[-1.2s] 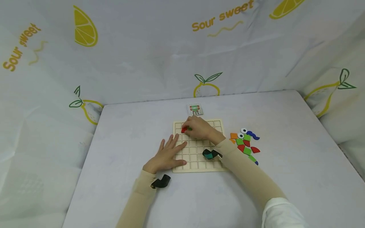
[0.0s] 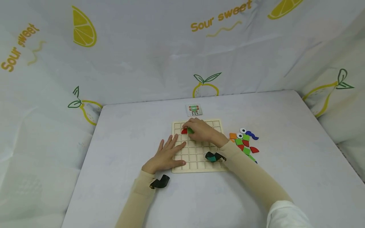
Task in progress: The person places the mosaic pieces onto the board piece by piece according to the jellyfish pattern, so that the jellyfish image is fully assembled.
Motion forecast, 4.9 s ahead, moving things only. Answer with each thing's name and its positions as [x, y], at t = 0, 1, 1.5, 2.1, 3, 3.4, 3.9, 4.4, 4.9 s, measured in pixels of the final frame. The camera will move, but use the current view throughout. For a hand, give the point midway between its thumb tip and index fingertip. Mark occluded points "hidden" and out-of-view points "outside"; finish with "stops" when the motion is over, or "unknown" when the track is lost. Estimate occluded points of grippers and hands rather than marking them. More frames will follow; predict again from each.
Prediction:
orange square piece: [233, 136] [233, 136] [233, 136] [233, 136] [233, 135] [232, 130] [224, 116] [218, 120] [217, 127]
right hand: [190, 131] [219, 127] [237, 127] [247, 128] [239, 136] [239, 131] [231, 117] [225, 119] [222, 126]

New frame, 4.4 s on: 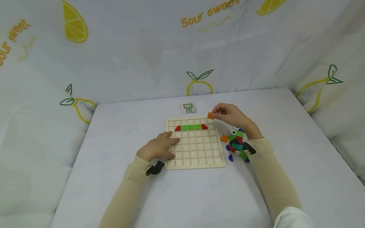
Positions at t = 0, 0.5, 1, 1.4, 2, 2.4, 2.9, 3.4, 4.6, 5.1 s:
orange square piece: [210, 116] [209, 123] [208, 127] [207, 130] stops
right hand: [218, 115] [215, 122] [214, 126] [212, 128] [210, 131] [210, 131] [223, 119] [236, 121] [235, 131] [234, 126]

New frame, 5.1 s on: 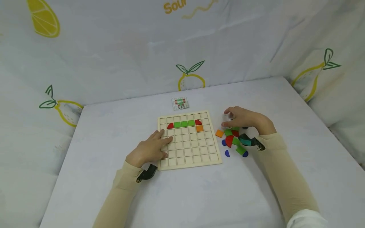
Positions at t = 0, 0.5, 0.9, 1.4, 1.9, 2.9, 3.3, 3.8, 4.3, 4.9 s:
red quarter-circle piece: hidden [244, 139] [244, 139] [244, 139] [243, 129] [209, 117] [204, 121] [203, 133] [200, 135] [200, 135]
right hand: [229, 120] [247, 132] [247, 141] [247, 143] [245, 131] [216, 117] [210, 120] [206, 130] [205, 132] [205, 134]

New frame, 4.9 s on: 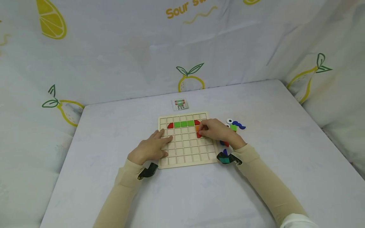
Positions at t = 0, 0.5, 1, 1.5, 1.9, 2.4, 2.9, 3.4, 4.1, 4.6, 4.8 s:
orange square piece: [218, 134] [218, 134] [218, 134] [218, 134] [218, 134] [218, 134] [218, 133] [216, 127] [197, 116] [179, 122] [175, 121]
right hand: [204, 134] [201, 130] [215, 122] [226, 123] [231, 125] [230, 128] [222, 133] [221, 128] [202, 120] [184, 124] [179, 123]

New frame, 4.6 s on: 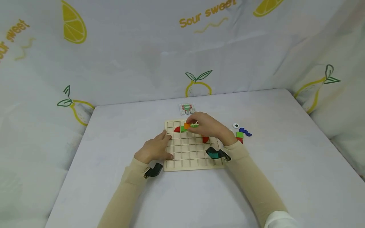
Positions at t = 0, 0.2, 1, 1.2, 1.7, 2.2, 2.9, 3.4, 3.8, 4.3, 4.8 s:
orange square piece: [187, 126] [183, 125] [178, 133] stops
right hand: [191, 128] [187, 127] [180, 135] [181, 135] [181, 135] [181, 136] [189, 124] [192, 119] [195, 113] [214, 117] [236, 129]

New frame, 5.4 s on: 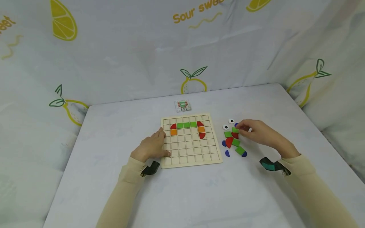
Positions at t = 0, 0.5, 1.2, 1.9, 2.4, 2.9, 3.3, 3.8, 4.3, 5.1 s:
red quarter-circle piece: [235, 136] [235, 135] [235, 134] [225, 127] [202, 124] [183, 125] [173, 131] [173, 136] stops
right hand: [242, 132] [241, 138] [239, 137] [229, 130] [205, 127] [186, 128] [176, 133] [176, 138] [177, 140] [179, 139]

